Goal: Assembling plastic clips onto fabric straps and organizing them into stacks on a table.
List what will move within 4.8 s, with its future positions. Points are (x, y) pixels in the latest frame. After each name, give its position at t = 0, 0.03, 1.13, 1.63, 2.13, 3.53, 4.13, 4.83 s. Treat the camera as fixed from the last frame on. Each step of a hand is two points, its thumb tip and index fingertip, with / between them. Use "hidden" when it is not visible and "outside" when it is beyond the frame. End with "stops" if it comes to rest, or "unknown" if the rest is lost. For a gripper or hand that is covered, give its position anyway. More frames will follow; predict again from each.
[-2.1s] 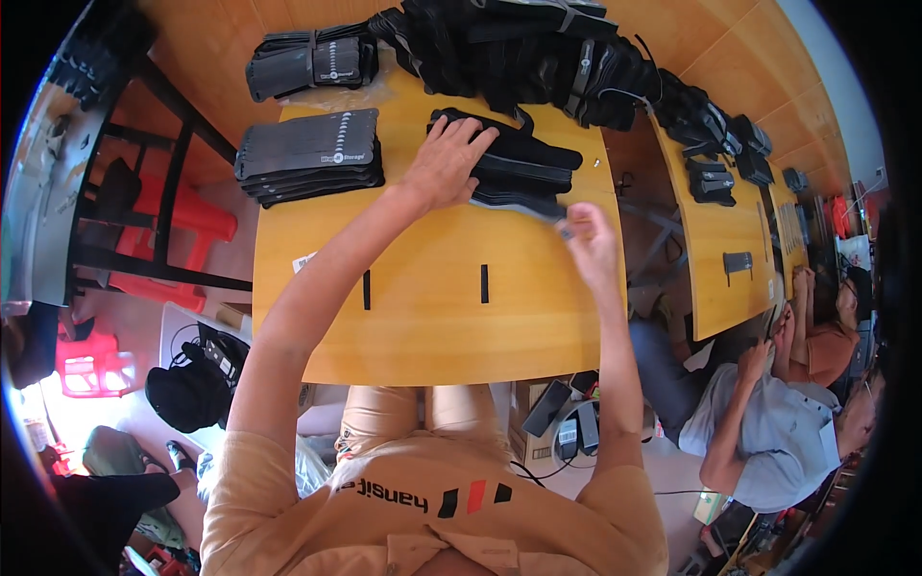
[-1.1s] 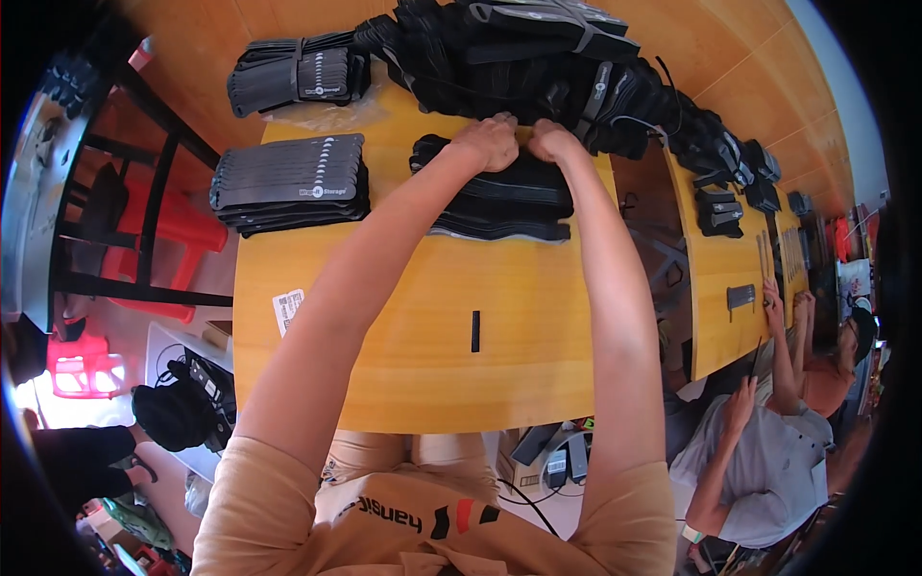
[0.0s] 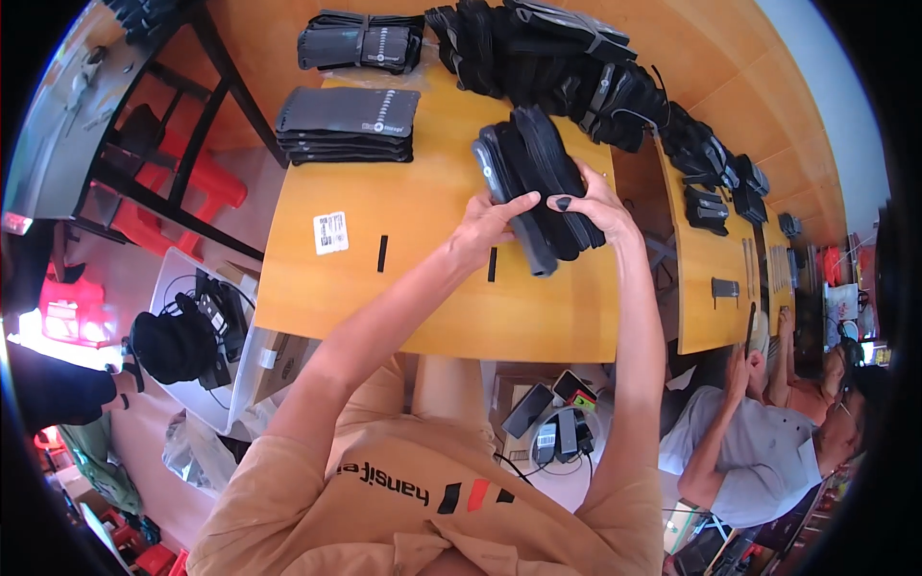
bundle of black and grey straps: (536, 184) (535, 188) (461, 360) (498, 367) (484, 382) (589, 319) (644, 322) (519, 343)
small bundle of grey straps: hidden hidden (402, 378) (413, 378) (408, 376) (393, 345) (565, 242) (561, 256)
left hand: (530, 195)/(518, 199) (532, 202)/(518, 201) (401, 381)/(420, 371) (424, 386)/(440, 377) (434, 377)/(430, 376) (395, 328)/(401, 333) (564, 213)/(539, 221) (513, 365)/(513, 317)
right hand: (548, 206)/(556, 164) (550, 210)/(560, 164) (498, 394)/(473, 327) (549, 390)/(483, 348) (490, 417)/(454, 367) (590, 330)/(572, 304) (639, 335)/(642, 316) (502, 388)/(517, 332)

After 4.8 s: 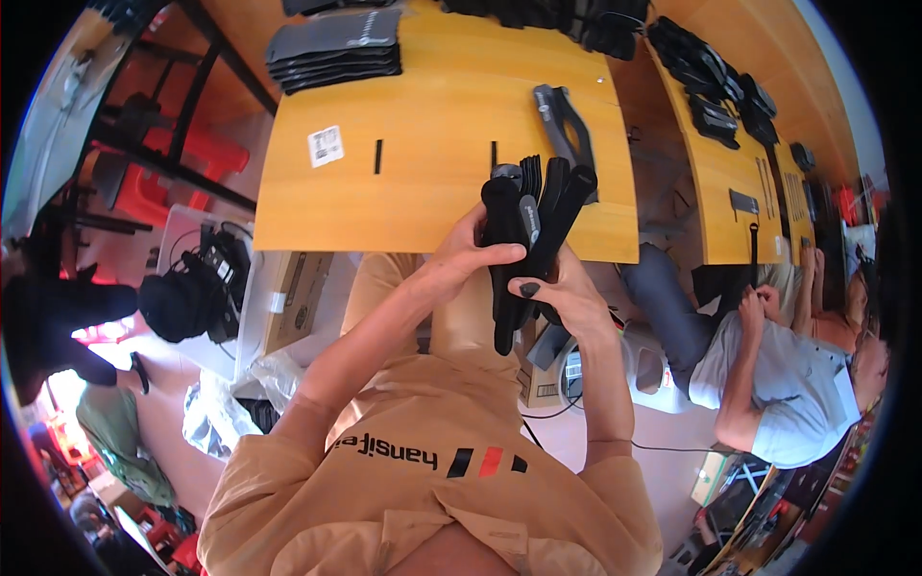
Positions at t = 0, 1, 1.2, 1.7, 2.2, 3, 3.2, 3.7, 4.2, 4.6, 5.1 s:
bundle of black and grey straps: (527, 230) (463, 248) (457, 251) (432, 251) (426, 254) (360, 259) (385, 258) (419, 245) (370, 269) (383, 245) (487, 207)
small bundle of black straps: hidden hidden hidden (524, 258) (513, 258) (640, 162) (614, 150) (605, 145) stops
single black strap: hidden hidden hidden hidden hidden (409, 335) (436, 335) (481, 301) (490, 258) (624, 193) (553, 202)
left hand: (523, 250)/(518, 209) (471, 280)/(470, 232) (456, 261)/(459, 226) (437, 254)/(458, 231) (435, 254)/(449, 239) (346, 270)/(388, 243) (380, 270)/(417, 243) (425, 238)/(439, 227) (376, 274)/(387, 257) (380, 248)/(398, 231) (504, 234)/(490, 213)
right hand: (514, 279)/(525, 223) (494, 274)/(489, 238) (511, 255)/(494, 228) (523, 247)/(484, 232) (517, 260)/(485, 229) (626, 168)/(636, 141) (606, 148)/(611, 133) (522, 226)/(530, 186) (531, 292)/(526, 273) (597, 239)/(594, 220) (502, 271)/(531, 233)

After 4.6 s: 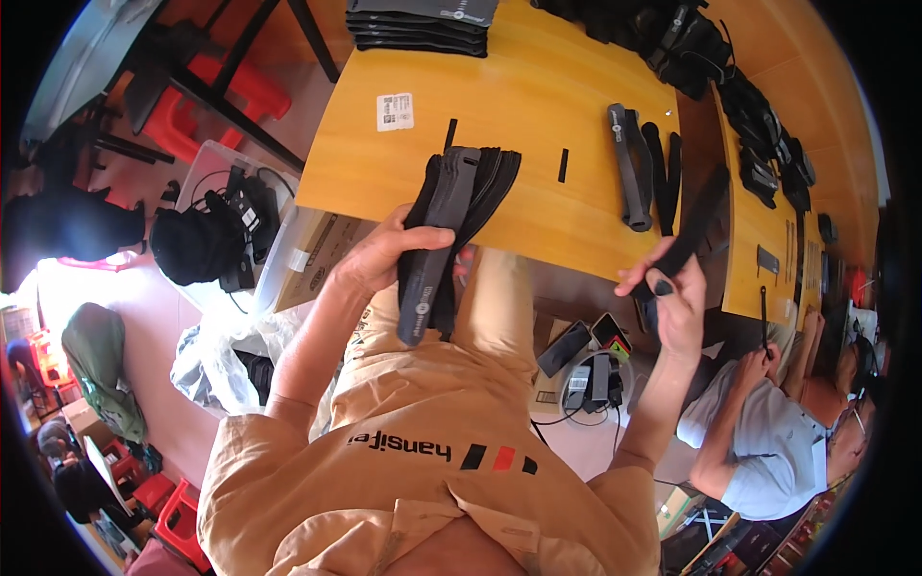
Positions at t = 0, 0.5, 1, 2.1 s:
bundle of black and grey straps: (447, 230) (556, 216) (592, 220) (647, 177)
single black strap: (687, 238) (618, 226) (642, 225) (729, 162)
left hand: (447, 234)/(462, 219) (569, 246)/(556, 221) (594, 222)/(594, 202) (628, 196)/(592, 155)
right hand: (654, 273)/(654, 255) (558, 282)/(590, 251) (585, 256)/(617, 244) (723, 169)/(716, 165)

